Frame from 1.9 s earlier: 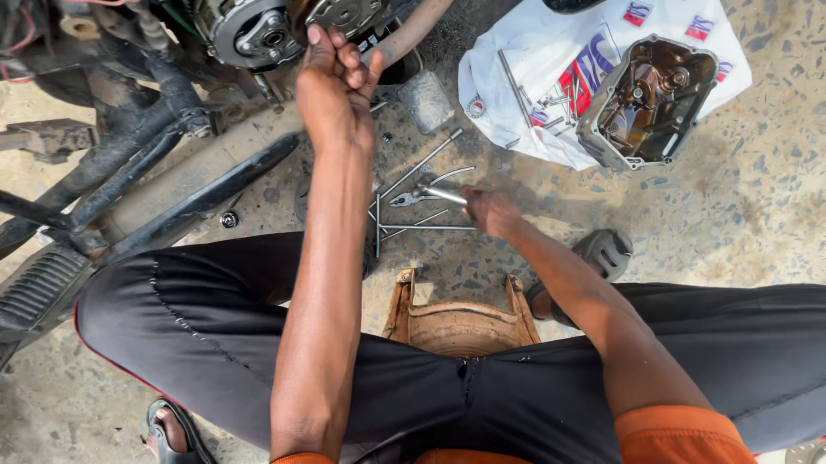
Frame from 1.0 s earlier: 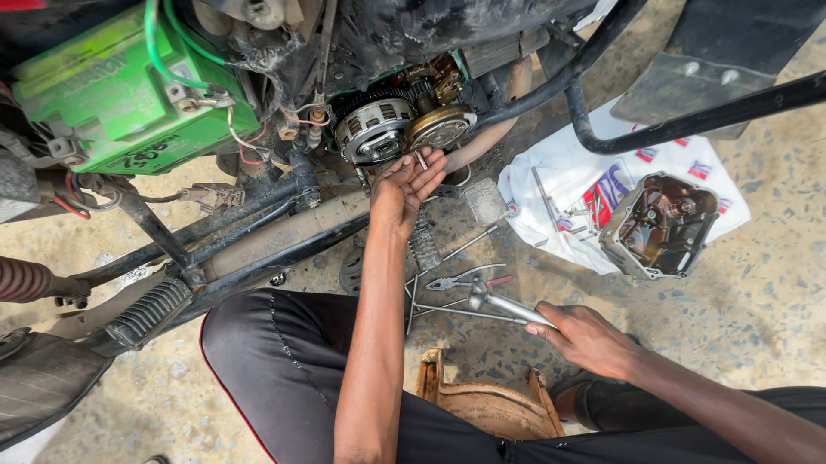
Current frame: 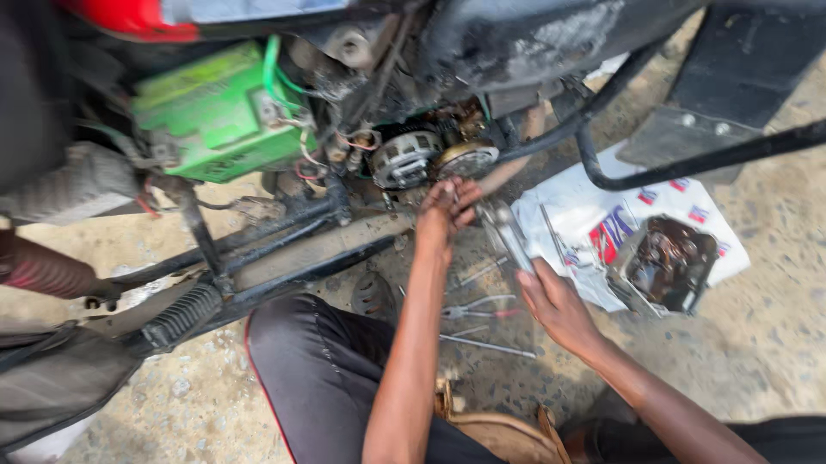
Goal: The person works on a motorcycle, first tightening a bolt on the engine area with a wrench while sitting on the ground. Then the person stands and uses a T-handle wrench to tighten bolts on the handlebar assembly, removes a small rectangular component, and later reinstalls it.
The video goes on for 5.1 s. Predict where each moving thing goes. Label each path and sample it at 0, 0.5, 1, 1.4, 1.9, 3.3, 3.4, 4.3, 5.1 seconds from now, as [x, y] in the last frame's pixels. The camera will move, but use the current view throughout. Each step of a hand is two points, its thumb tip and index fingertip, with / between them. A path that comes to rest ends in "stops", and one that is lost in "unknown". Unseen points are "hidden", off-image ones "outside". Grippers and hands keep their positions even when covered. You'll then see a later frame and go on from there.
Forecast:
steel ball-peen hammer: [508, 237] [516, 347] [505, 347] [629, 372] hidden hidden hidden hidden hidden
T-handle socket wrench: [480, 344] [458, 339] [462, 339] [628, 359] hidden hidden hidden hidden hidden
small screwdriver bit: [454, 195] [407, 223] [481, 208] hidden hidden hidden hidden hidden hidden
left hand: [446, 183]/[459, 180] [400, 207]/[407, 205] [482, 176]/[495, 181] [557, 255]/[552, 261] unknown
right hand: [523, 274]/[524, 286] [498, 337]/[484, 329] [493, 353]/[488, 345] [617, 389]/[618, 406] unknown

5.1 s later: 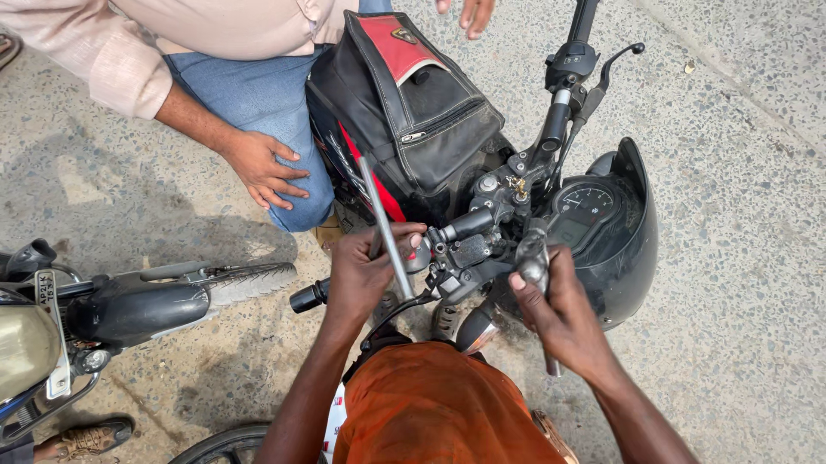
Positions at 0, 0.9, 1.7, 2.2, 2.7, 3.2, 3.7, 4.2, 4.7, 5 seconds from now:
steel ball-peen hammer: [534, 271] [488, 242] [493, 244] [452, 239] [523, 197] [732, 128] [657, 118] [563, 160] [496, 222] [541, 300]
T-handle socket wrench: [385, 235] [453, 258] [451, 260] [442, 249] [468, 246] [550, 196] [524, 202] [497, 215] [478, 187] [468, 258]
left hand: [420, 240]/[423, 226] [463, 259]/[460, 250] [465, 261]/[462, 248] [466, 266]/[460, 262] [463, 265]/[459, 242] [459, 259]/[455, 245] [459, 262]/[458, 248] [453, 263]/[456, 246] [472, 232]/[474, 255] [468, 259]/[481, 249]
right hand: [515, 278]/[521, 271] [490, 253]/[507, 263] [491, 259]/[505, 263] [447, 258]/[460, 240] [500, 237]/[538, 258] [638, 166]/[622, 161] [578, 146]/[566, 164] [570, 192]/[533, 138] [539, 218]/[553, 184] [466, 245]/[506, 187]

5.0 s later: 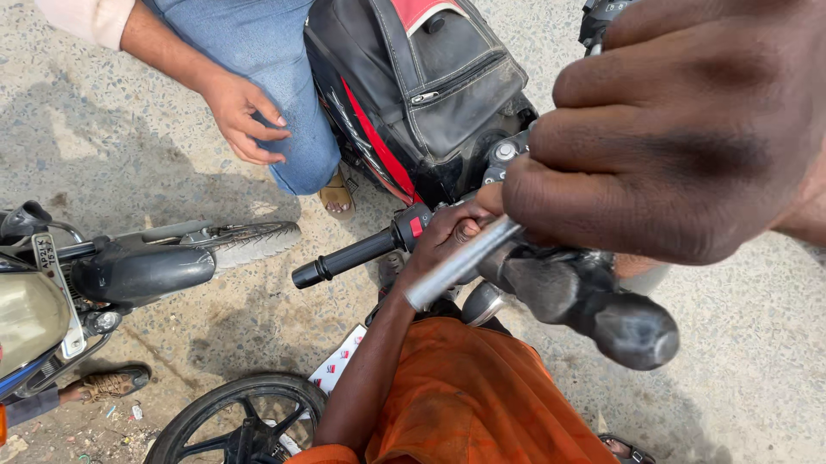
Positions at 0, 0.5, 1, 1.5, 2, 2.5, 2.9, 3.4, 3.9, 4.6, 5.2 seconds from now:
steel ball-peen hammer: [581, 296] outside [660, 302] [662, 166] [681, 239] [574, 222] [546, 226] [530, 221] [511, 224] [553, 221] [751, 249]
T-handle socket wrench: [484, 232] [506, 168] [529, 168] [517, 157] [534, 154] [529, 168] [517, 148] [524, 144] [524, 146] [584, 153] [758, 178]
left hand: [480, 228]/[493, 217] [479, 207]/[499, 193] [486, 204]/[492, 181] [507, 207]/[504, 182] [513, 213]/[506, 193] [503, 213]/[502, 185] [485, 215]/[491, 203] [485, 212]/[491, 192] [472, 231]/[469, 210] [461, 223]/[456, 218] [453, 219]/[458, 211]
right hand: [493, 229]/[543, 161] [742, 176]/[719, 45] [559, 269]/[615, 181] [627, 107]/[578, 113] [587, 195]/[595, 164] [498, 204]/[512, 174] [485, 205]/[496, 173] [485, 206]/[491, 172] [488, 202]/[493, 176] [511, 198]/[513, 181] [711, 176]/[703, 177]

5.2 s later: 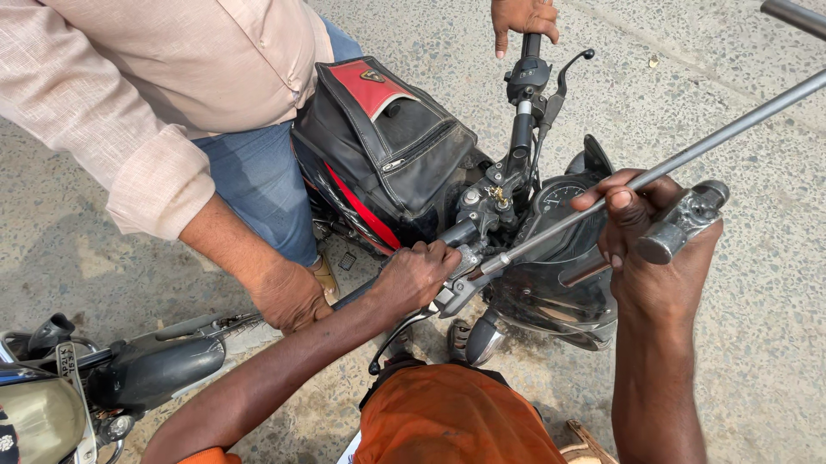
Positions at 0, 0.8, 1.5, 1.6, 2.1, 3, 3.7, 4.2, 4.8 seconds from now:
steel ball-peen hammer: [661, 235] [723, 251] [770, 294] [760, 291] [734, 268] [575, 250] [537, 263] [624, 220] outside
T-handle socket wrench: [645, 178] [677, 205] [696, 252] [687, 250] [684, 222] [598, 190] [549, 202] [550, 181] [559, 192]
small screwdriver bit: [472, 275] [512, 278] [537, 297] [534, 299] [524, 288] hidden hidden hidden hidden
left hand: [437, 267]/[440, 258] [405, 161]/[405, 157] [410, 170]/[410, 167] [409, 169]/[411, 162] [397, 156]/[400, 148] [488, 272]/[501, 258] [496, 263]/[511, 217] [545, 202]/[572, 202] [554, 210]/[573, 208]
right hand: [610, 184]/[608, 186] [674, 195]/[667, 204] [720, 233]/[714, 238] [706, 234]/[702, 240] [677, 215]/[676, 224] [536, 221]/[538, 218] [505, 257]/[506, 241] [634, 251]/[646, 243] [622, 181]/[678, 140]

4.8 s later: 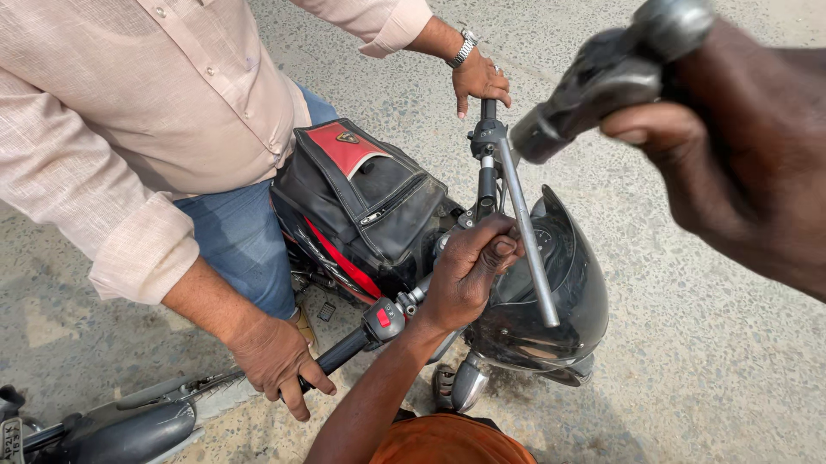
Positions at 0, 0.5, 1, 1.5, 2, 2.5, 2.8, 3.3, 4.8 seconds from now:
steel ball-peen hammer: [619, 80] [564, 156] [527, 209] [553, 255] [627, 214] [548, 311] [506, 311] [487, 298] [494, 303]
T-handle socket wrench: [514, 229] [525, 232] [506, 175] [511, 237] [476, 240] [486, 224] [479, 227] [484, 229] [528, 241]
left hand: [510, 245]/[528, 243] [516, 238]/[533, 246] [513, 232]/[486, 183] [490, 256]/[477, 197] [463, 275]/[482, 264] [483, 270]/[497, 250] [489, 267]/[494, 250] [502, 267]/[495, 250] [449, 314]/[458, 302]
right hand: [561, 218]/[601, 184] [571, 192]/[566, 151] [515, 263]/[530, 241] [556, 267]/[506, 226] [586, 227]/[561, 140] [509, 306]/[510, 288] [487, 307]/[481, 285] [479, 306]/[480, 315] [473, 297]/[470, 286]

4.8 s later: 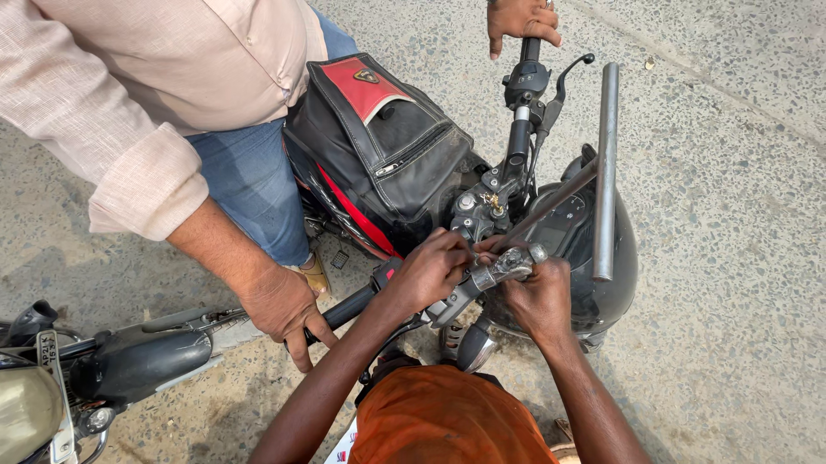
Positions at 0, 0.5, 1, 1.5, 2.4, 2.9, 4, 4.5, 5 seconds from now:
steel ball-peen hammer: [506, 267] [523, 272] [568, 278] [579, 296] [618, 342] [621, 357] [594, 409] [609, 430] [630, 420]
T-handle socket wrench: [552, 202] [583, 213] [649, 211] [650, 219] [673, 276] [686, 284] [663, 318] [672, 347] [686, 341]
small screwdriver bit: hidden hidden [473, 280] [480, 303] [512, 329] [512, 344] [508, 391] [517, 415] [533, 411]
left hand: [458, 273]/[469, 261] [465, 277]/[466, 265] [469, 284]/[470, 260] [427, 160]/[410, 161] [435, 216]/[448, 185] [430, 276]/[448, 267] [420, 281]/[448, 266] [405, 287]/[438, 266] [404, 285]/[445, 259]
right hand: [484, 258]/[482, 247] [496, 257]/[494, 249] [526, 258]/[530, 247] [536, 272]/[538, 265] [571, 312]/[577, 299] [566, 330]/[575, 309] [548, 374]/[552, 354] [566, 388]/[567, 378] [588, 379]/[589, 373]

